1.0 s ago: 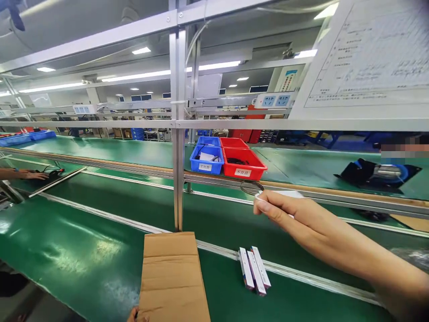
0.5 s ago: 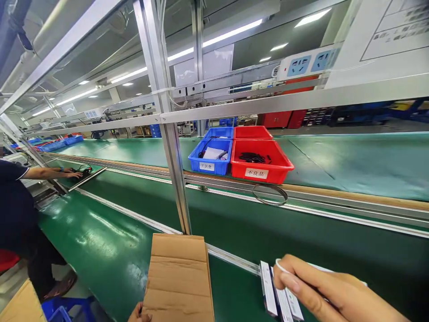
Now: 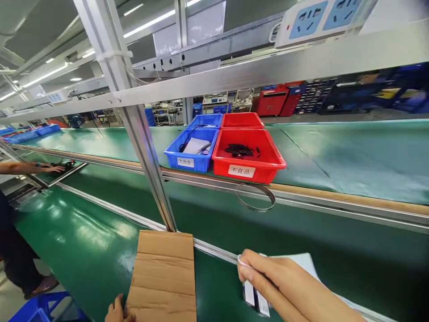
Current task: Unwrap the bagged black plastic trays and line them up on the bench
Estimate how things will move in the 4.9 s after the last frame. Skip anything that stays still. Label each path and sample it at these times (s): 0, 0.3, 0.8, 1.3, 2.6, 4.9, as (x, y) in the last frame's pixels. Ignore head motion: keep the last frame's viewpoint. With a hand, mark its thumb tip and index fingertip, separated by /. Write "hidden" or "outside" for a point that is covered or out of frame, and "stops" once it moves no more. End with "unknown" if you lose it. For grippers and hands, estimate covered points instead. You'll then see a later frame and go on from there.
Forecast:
light blue face mask: (298, 266) (225, 256) (243, 282) (240, 273) (257, 298) (215, 248)
creased cardboard sheet: (163, 277) (155, 262) stops
left hand: (133, 314)/(127, 298) (176, 272)/(178, 251) (230, 275)/(232, 255) (224, 219)/(226, 219) (228, 236)/(233, 236) (225, 253)/(230, 226)
right hand: (240, 271)/(254, 291) (222, 256)/(236, 283) (229, 263)/(238, 283) (256, 229)/(256, 222) (274, 259)/(266, 254) unknown

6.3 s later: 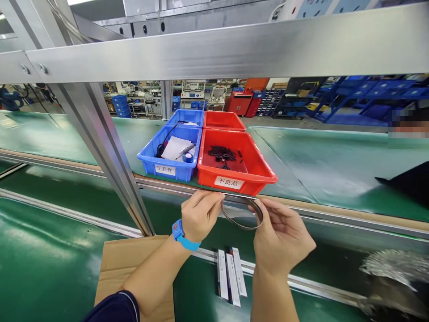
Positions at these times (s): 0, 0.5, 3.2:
light blue face mask: (238, 202) (227, 244) hidden
creased cardboard sheet: (133, 273) (133, 273) outside
left hand: (219, 198)/(225, 196) (219, 212)/(223, 196) outside
right hand: (255, 202)/(264, 199) (249, 211)/(254, 200) outside

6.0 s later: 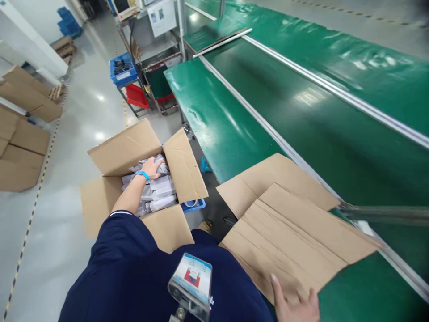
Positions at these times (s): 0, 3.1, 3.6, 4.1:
creased cardboard sheet: (295, 246) (286, 220) (268, 204) (276, 195)
second cardboard sheet: (258, 182) (258, 169) (253, 168) (266, 160)
bagged black plastic trays: (154, 166) (280, 224) (264, 202) (277, 189)
small white foam bag: hidden (305, 256) (287, 231) (301, 209)
left hand: (161, 174)/(165, 162) (242, 191)/(237, 171) (242, 185)/(236, 170) unknown
right hand: (271, 276)/(309, 286) (289, 255)/(295, 249) (269, 237)/(275, 227) (285, 225)/(288, 216)

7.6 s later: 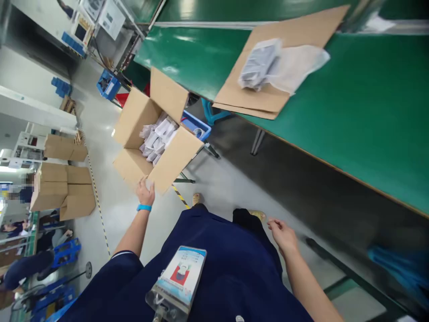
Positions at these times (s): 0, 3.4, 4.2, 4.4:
blue plastic stool: hidden (128, 218) (206, 241) (242, 252)
right hand: (264, 217)/(263, 218) (134, 218)/(132, 216) unknown

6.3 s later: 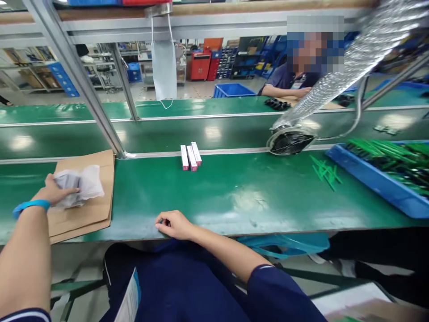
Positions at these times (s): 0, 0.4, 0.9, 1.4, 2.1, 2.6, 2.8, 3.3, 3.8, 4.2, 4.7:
bagged black plastic trays: (67, 186) (79, 165) (168, 172) (178, 183) (163, 190) (172, 188) (174, 189) (152, 188) (156, 191) (161, 190) (163, 192)
long translucent wrapping bag: hidden hidden (179, 170) (195, 171) (199, 172) (213, 180) (213, 179) (210, 181) (207, 192) stops
left hand: (82, 188)/(54, 174) (90, 164)/(66, 153) (164, 176)/(171, 173) (168, 178)/(170, 176) (160, 188)/(157, 175) (162, 188)/(154, 170) (181, 206)/(179, 175) (151, 200)/(148, 172) (159, 204)/(151, 176) (166, 209)/(157, 179) (166, 210)/(158, 179)
right hand: (158, 224)/(158, 224) (153, 200)/(152, 185) (185, 176)/(180, 162) (198, 168)/(187, 167) (218, 164)/(211, 160) (233, 171)/(225, 168) (233, 169)/(226, 169) (234, 169)/(224, 167) (230, 184)/(242, 177) (167, 198)/(167, 202) (168, 200)/(168, 204)

